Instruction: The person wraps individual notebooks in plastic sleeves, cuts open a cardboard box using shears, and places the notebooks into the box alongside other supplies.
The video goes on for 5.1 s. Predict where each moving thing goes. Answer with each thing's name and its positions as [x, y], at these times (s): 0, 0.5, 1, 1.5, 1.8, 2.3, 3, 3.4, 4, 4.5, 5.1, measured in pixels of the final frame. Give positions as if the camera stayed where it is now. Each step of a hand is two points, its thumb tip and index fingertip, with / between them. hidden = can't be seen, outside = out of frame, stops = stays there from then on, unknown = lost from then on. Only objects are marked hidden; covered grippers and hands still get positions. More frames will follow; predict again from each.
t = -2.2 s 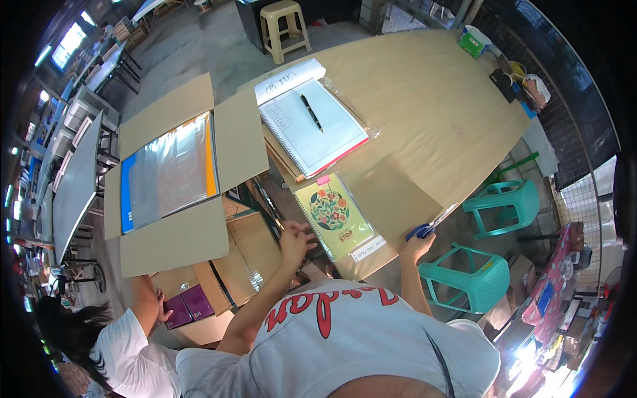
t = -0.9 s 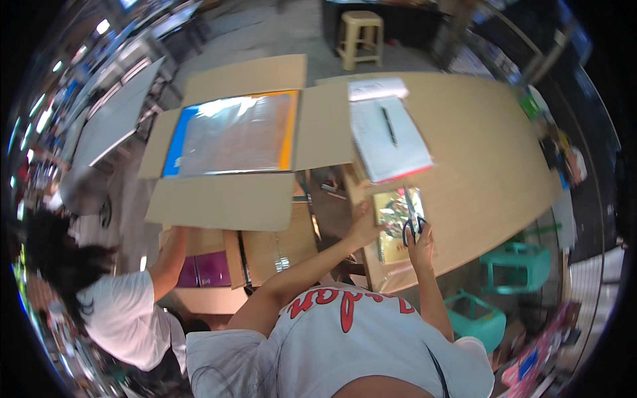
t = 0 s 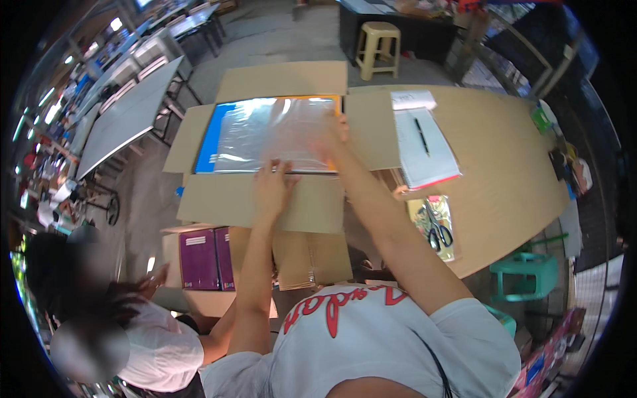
blue-handled scissors: [436, 228] [436, 228] [436, 228] [436, 228] [436, 228] [436, 228] [440, 232] [408, 232] [434, 240] stops
clear plastic sheet: [274, 134] [276, 121] [493, 237] [503, 228] [492, 241] [485, 246] [485, 244] [459, 244] [437, 234] [422, 239] [422, 239]
open cardboard box: [271, 144] [271, 144] [271, 144] [271, 144] [271, 144] [271, 144] [271, 144] [271, 144] [271, 144] [269, 149] [299, 149]
left hand: [300, 177]/[293, 164] [314, 190]/[307, 174] [415, 242]/[401, 225] [489, 248]/[471, 234] [479, 248]/[479, 238] [418, 231]/[404, 213] [433, 229]/[440, 221] [404, 231]/[404, 222] [418, 218]/[422, 194] [194, 152]/[187, 152] [214, 174]/[216, 183]
right hand: [319, 129]/[332, 119] [331, 116]/[326, 112] [517, 270]/[524, 262] [503, 280]/[501, 272] [483, 287]/[482, 280] [483, 284]/[486, 278] [476, 287]/[475, 278] [457, 290]/[457, 284] [453, 268]/[452, 263] [362, 172]/[374, 165] [366, 129]/[372, 123]

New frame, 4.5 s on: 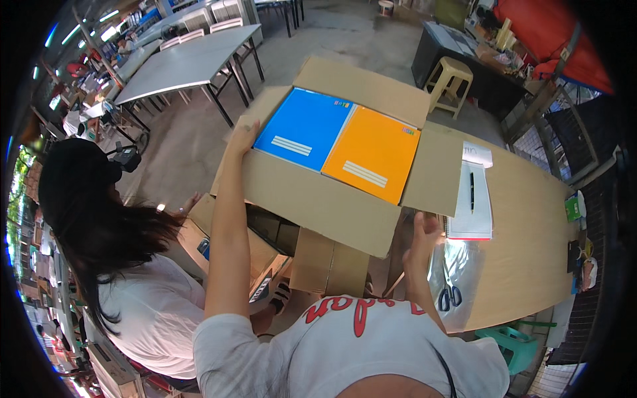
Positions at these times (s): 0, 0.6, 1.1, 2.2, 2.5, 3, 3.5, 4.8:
open cardboard box: [333, 151] [363, 163] [351, 194] [362, 197] [362, 196] [363, 198] [357, 191] [353, 199]
stack of blue notebooks: [304, 127] [304, 127] [304, 127] [323, 176] [324, 183] [319, 171] [327, 176] [405, 180]
left hand: [264, 126]/[255, 123] [279, 156]/[276, 165] [265, 165]/[261, 176] [288, 149]/[288, 146] [284, 147]/[288, 148] [281, 146]/[286, 148] [276, 145]/[279, 142] [356, 172]/[359, 130]
right hand: [421, 212]/[432, 209] [434, 172]/[440, 168] [414, 249]/[418, 246] [321, 183]/[307, 160] [302, 175]/[286, 166] [314, 173]/[287, 160] [315, 173]/[296, 170] [433, 217]/[452, 194]

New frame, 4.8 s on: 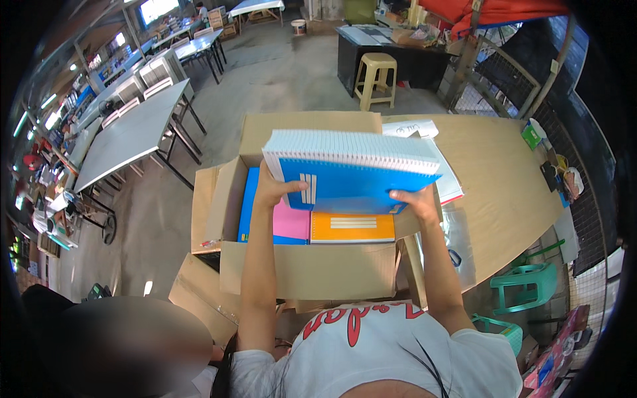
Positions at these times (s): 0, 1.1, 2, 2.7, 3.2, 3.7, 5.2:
stack of blue notebooks: [350, 174] [431, 105] [511, 157] [506, 157] [508, 150] stops
stack of orange and blue notebooks: [352, 226] [352, 226] [352, 226] [352, 226] [352, 226] [319, 196] [326, 196]
left hand: [305, 185]/[293, 148] [416, 138]/[412, 124] [485, 203]/[478, 184] [490, 199]/[481, 179] [507, 192]/[499, 176] [296, 182]/[278, 196] [330, 186]/[321, 180]
right hand: [389, 193]/[397, 167] [534, 227]/[499, 155] [528, 166]/[528, 164] [518, 159]/[517, 162] [516, 149]/[517, 149] [507, 180]/[505, 169] [497, 252]/[497, 239]

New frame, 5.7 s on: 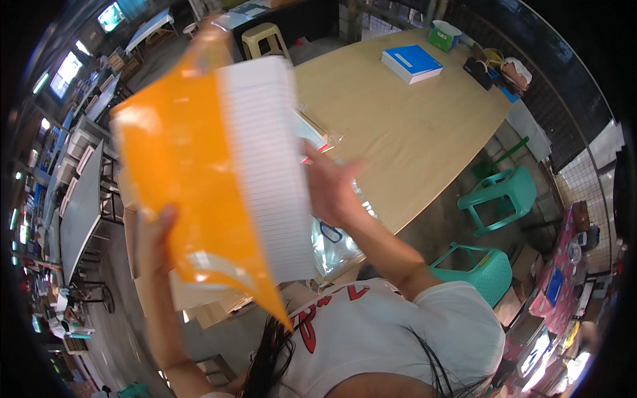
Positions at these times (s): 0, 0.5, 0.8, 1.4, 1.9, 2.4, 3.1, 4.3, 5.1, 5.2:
stack of orange and blue notebooks: [214, 179] [426, 160] [446, 154] [479, 145] [455, 146] [457, 143] [478, 134] [473, 128] [461, 148] [455, 152]
left hand: [169, 208]/[170, 186] [437, 156]/[416, 136] [464, 150]/[439, 134] [486, 137]/[474, 121] [463, 127]/[460, 131] [472, 130]/[467, 129] [476, 136]/[473, 137] [468, 85]/[475, 76] [434, 149]/[415, 126] [436, 175]/[407, 168]
right hand: [362, 154]/[275, 145] [445, 173]/[430, 166] [465, 166]/[449, 161] [470, 147]/[451, 137] [460, 157]/[442, 147] [465, 158]/[446, 146] unknown

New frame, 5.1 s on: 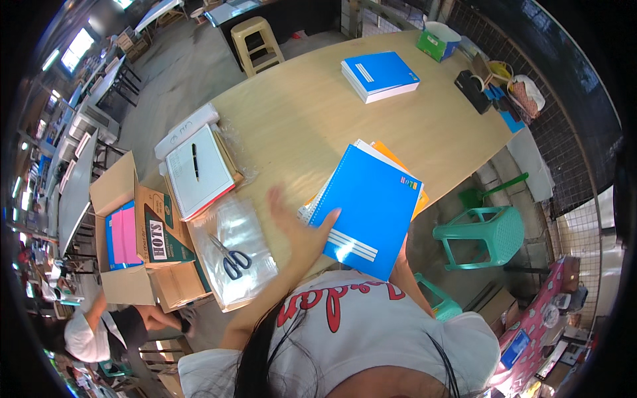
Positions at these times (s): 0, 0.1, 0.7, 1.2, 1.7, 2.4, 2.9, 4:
stack of orange and blue notebooks: [366, 209] [361, 211] [353, 214] [372, 160] [365, 142] [380, 94] [385, 61] [380, 62]
left hand: [323, 210]/[288, 186] [321, 241]/[297, 224] [289, 213]/[300, 207] [341, 189]/[328, 162] [346, 150]/[323, 138] [360, 82]/[341, 75] [379, 41]/[366, 42] [110, 232]/[103, 231]
right hand: [401, 215]/[378, 211] [400, 221]/[376, 216] [453, 164]/[397, 166] [407, 165]/[406, 141] [390, 159]/[395, 131] [407, 105]/[407, 102] [398, 76]/[399, 80] [262, 124]/[259, 113]

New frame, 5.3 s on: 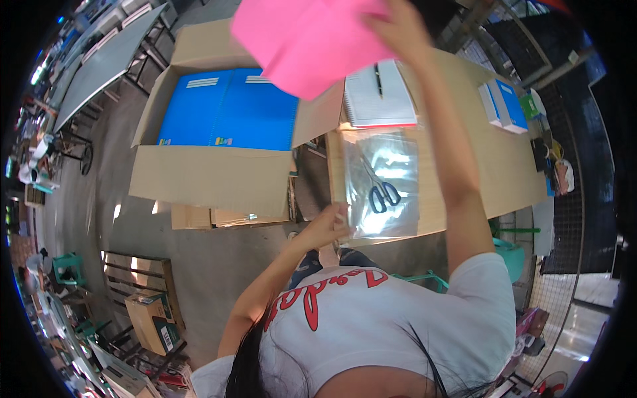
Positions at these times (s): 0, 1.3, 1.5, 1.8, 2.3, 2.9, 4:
clear plastic sheet: [381, 184] [397, 184] [395, 189] [400, 186] [398, 192] [398, 192] hidden
open cardboard box: [231, 117] [231, 117] [231, 117] [231, 117] [231, 117] [252, 121] [241, 118]
pink paper sheet: [311, 40] [447, 202] [433, 193] [362, 210] [362, 210] [362, 210] hidden
second stack of blue notebooks: [194, 109] [194, 109] [194, 109] [194, 109] [194, 109] [196, 110] [208, 106]
left hand: [353, 238]/[353, 217] [365, 187]/[364, 189] [364, 191]/[361, 189] [377, 195]/[358, 178] [374, 204]/[374, 172] [166, 101]/[168, 101] [163, 103]/[167, 100]
right hand: [362, 23]/[362, 2] [457, 210]/[466, 197] [429, 204]/[434, 191] [425, 203]/[413, 198] [477, 160]/[477, 149] [188, 117]/[168, 107] [196, 108]/[183, 112]

